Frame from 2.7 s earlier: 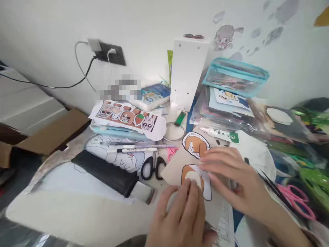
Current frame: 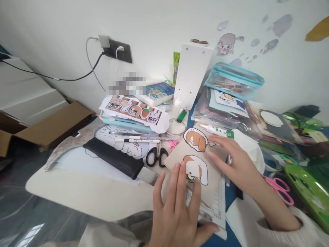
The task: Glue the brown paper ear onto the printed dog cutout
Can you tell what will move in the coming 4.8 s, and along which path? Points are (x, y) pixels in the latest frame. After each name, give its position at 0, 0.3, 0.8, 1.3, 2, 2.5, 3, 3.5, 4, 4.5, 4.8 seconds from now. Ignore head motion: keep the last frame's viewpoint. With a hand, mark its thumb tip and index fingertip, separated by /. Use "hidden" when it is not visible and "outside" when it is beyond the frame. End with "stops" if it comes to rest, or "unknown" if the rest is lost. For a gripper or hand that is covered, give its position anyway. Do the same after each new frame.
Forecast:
brown paper ear piece: (196, 141) (196, 140) (196, 140) (198, 139) (198, 168) (201, 169) (201, 170) (199, 167) stops
right hand: (212, 153)/(208, 139) (202, 150)/(199, 134) (202, 148)/(200, 136) (204, 148)/(204, 135) (209, 182)/(203, 165) (213, 184)/(205, 170) (213, 185)/(204, 172) (210, 179)/(203, 167) (209, 182)/(202, 168) (208, 182)/(203, 166) (209, 183)/(205, 169)

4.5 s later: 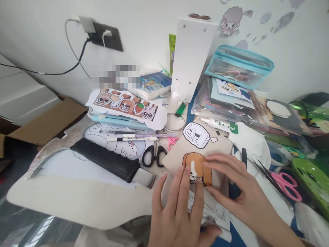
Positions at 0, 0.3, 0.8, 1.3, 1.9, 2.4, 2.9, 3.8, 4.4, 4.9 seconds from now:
left hand: (224, 230)/(201, 182) (223, 228)/(201, 179) (223, 229)/(201, 181) (223, 229)/(201, 181) (221, 227)/(201, 181) (221, 229)/(201, 182) (221, 230)/(201, 182) (215, 226)/(200, 183) (220, 228)/(200, 183) (221, 230)/(200, 182)
right hand: (210, 183)/(205, 166) (211, 184)/(207, 169) (209, 184)/(206, 171) (209, 183)/(207, 171) (210, 183)/(208, 170) (210, 183)/(207, 170) (210, 184)/(207, 173) (207, 187)/(198, 175) (208, 185)/(198, 175) (210, 182)/(208, 160)

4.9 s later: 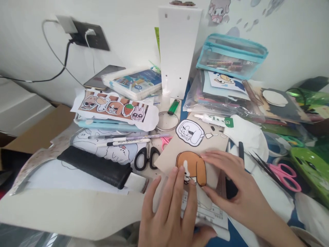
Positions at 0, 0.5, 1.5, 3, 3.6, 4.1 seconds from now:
left hand: (217, 232)/(194, 183) (217, 232)/(194, 182) (215, 231)/(194, 183) (211, 223)/(194, 181) (213, 226)/(194, 182) (212, 226)/(193, 183)
right hand: (205, 182)/(202, 160) (206, 183)/(201, 163) (207, 182)/(203, 170) (207, 184)/(202, 174) stops

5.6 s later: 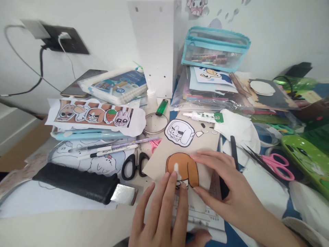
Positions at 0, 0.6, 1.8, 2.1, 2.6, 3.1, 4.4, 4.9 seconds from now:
left hand: (205, 231)/(185, 187) (206, 229)/(185, 187) (208, 239)/(185, 189) (208, 240)/(185, 189) (210, 242)/(186, 188) (207, 236)/(186, 192) (208, 234)/(184, 191) (206, 233)/(184, 191)
right hand: (200, 183)/(194, 161) (203, 187)/(197, 158) (201, 186)/(191, 176) (202, 186)/(192, 176) (197, 184)/(190, 174) (195, 181)/(190, 168) (196, 185)/(189, 173) (196, 185)/(186, 171)

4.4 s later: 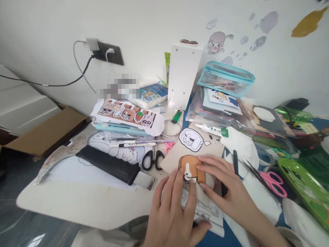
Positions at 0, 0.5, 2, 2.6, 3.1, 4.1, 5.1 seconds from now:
brown paper ear piece: (193, 167) (192, 167) (271, 195) outside (127, 229) outside hidden
clear glue bottle with yellow label: (170, 110) (170, 110) (170, 110) (170, 110) (170, 110) (176, 108) outside
left hand: (211, 220)/(195, 183) (209, 218)/(195, 183) (207, 179)/(195, 168) unknown
right hand: (203, 182)/(198, 171) (203, 182)/(196, 169) (306, 219)/(268, 192) unknown

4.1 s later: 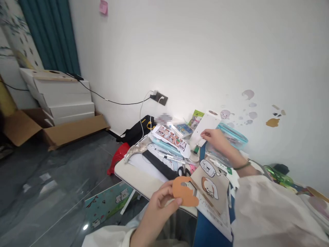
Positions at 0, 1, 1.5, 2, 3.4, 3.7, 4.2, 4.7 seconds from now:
brown paper ear piece: (184, 191) outside outside outside outside outside outside outside
clear glue bottle with yellow label: (200, 143) outside (220, 241) outside outside outside outside outside
right hand: (199, 136)/(200, 134) outside outside unknown

